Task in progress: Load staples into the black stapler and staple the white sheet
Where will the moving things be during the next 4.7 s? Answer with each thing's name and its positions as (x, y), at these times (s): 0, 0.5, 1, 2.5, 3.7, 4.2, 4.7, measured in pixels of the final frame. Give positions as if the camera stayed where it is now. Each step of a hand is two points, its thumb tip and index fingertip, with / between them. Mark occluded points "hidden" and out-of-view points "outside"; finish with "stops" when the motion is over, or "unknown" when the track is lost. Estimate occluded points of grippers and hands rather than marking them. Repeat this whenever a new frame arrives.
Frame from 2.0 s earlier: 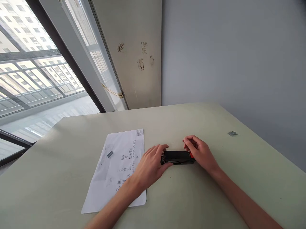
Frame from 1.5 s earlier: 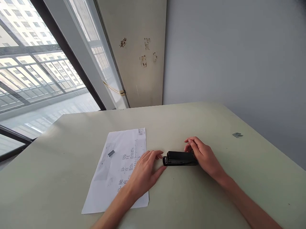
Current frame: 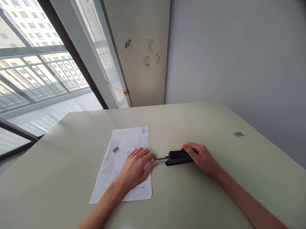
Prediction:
strip of silver staples: (116, 149) (115, 149) (128, 148) (159, 158) (164, 159) stops
left hand: (156, 163)/(155, 162) (117, 149)/(112, 145) (128, 149)/(126, 150) (158, 160)/(158, 159) (161, 161)/(164, 158) stops

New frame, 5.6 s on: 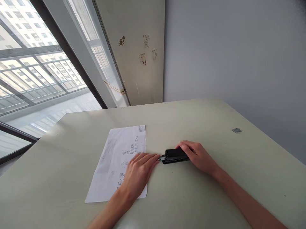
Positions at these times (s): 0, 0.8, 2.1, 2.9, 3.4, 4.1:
left hand: (158, 161)/(162, 157) (154, 155)/(157, 158) (162, 155)/(162, 159) (156, 158)/(157, 154) (155, 158)/(155, 158) (157, 164)/(156, 163)
right hand: (180, 142)/(179, 154) (180, 142)/(179, 154) (164, 164)/(162, 164) (175, 146)/(173, 142) (182, 148)/(180, 151) (187, 142)/(181, 146)

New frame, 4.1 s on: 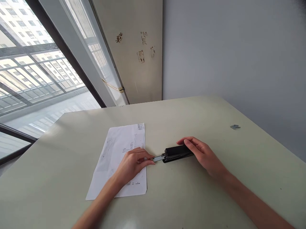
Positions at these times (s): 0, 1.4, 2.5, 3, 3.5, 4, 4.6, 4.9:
black stapler: (179, 153) (175, 158) (178, 148) (175, 148) (175, 149) (175, 150) (177, 151) (184, 149)
white printed sheet: (121, 158) (122, 160) (140, 184) (146, 180) (148, 184) stops
left hand: (155, 161)/(155, 160) (130, 125)/(127, 125) (153, 157)/(151, 142) (160, 161)/(160, 143) (163, 162)/(161, 145) (163, 162)/(161, 145) (163, 162)/(161, 144) (163, 161)/(160, 142)
right hand: (185, 140)/(179, 143) (175, 159)/(173, 154) (174, 150)/(174, 146) (164, 130)/(161, 132) (157, 133)/(157, 138) (157, 136)/(157, 140) (159, 137)/(159, 137) (158, 139)/(158, 134)

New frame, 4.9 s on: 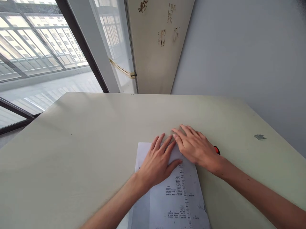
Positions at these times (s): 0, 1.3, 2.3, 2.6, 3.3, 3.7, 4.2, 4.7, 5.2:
black stapler: (202, 151) (197, 149) (197, 149) (197, 149) (197, 148) (189, 145) (188, 145) (187, 145) (190, 146)
white printed sheet: (168, 186) (155, 198) (247, 170) (244, 161) (249, 156) stops
left hand: (183, 162)/(180, 141) (150, 144)/(148, 149) (165, 148)/(165, 144) (164, 148)/(164, 143) (162, 134)/(161, 138) (164, 135)/(161, 138) (163, 134)/(161, 137) (147, 122)/(154, 127) (153, 124)/(164, 130)
right hand: (177, 136)/(174, 130) (206, 184)/(196, 177) (248, 149)/(244, 139) (224, 149)/(218, 138) (211, 136)/(202, 137) (207, 137)/(196, 138) (206, 137)/(194, 138) (205, 140)/(193, 139) (197, 148)/(193, 143)

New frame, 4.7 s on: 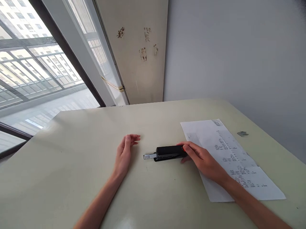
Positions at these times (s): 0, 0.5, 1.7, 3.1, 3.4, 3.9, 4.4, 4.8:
black stapler: (171, 153) (173, 154) (174, 152) (172, 151) (170, 151) (153, 142) (121, 118) (120, 118)
strip of silver staples: (149, 156) (149, 152) (150, 170) (205, 140) stops
left hand: (129, 135)/(138, 138) (134, 136)/(146, 140) (142, 146)/(149, 150) (149, 153)/(143, 140) (157, 158)/(152, 143) (145, 146)/(140, 137) (116, 123)/(110, 117) (116, 128)/(109, 121)
right hand: (184, 146)/(177, 146) (177, 155)/(175, 151) (178, 156)/(175, 149) (186, 152)/(183, 147) (181, 157)/(178, 150) (179, 160)/(174, 150) (177, 163)/(171, 154) (177, 165)/(170, 160)

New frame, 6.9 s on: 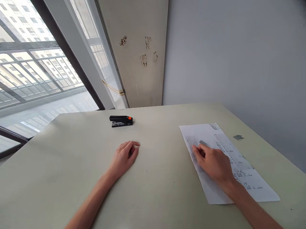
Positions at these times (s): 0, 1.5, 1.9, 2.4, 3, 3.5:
white printed sheet: (222, 162) (118, 172) stops
left hand: (138, 147)/(140, 147) (92, 165)/(94, 149) (98, 137)/(102, 133) (98, 140)/(101, 134) stops
right hand: (194, 147)/(203, 159) (181, 153)/(183, 165) (179, 154)/(183, 166) (179, 156)/(183, 168) stops

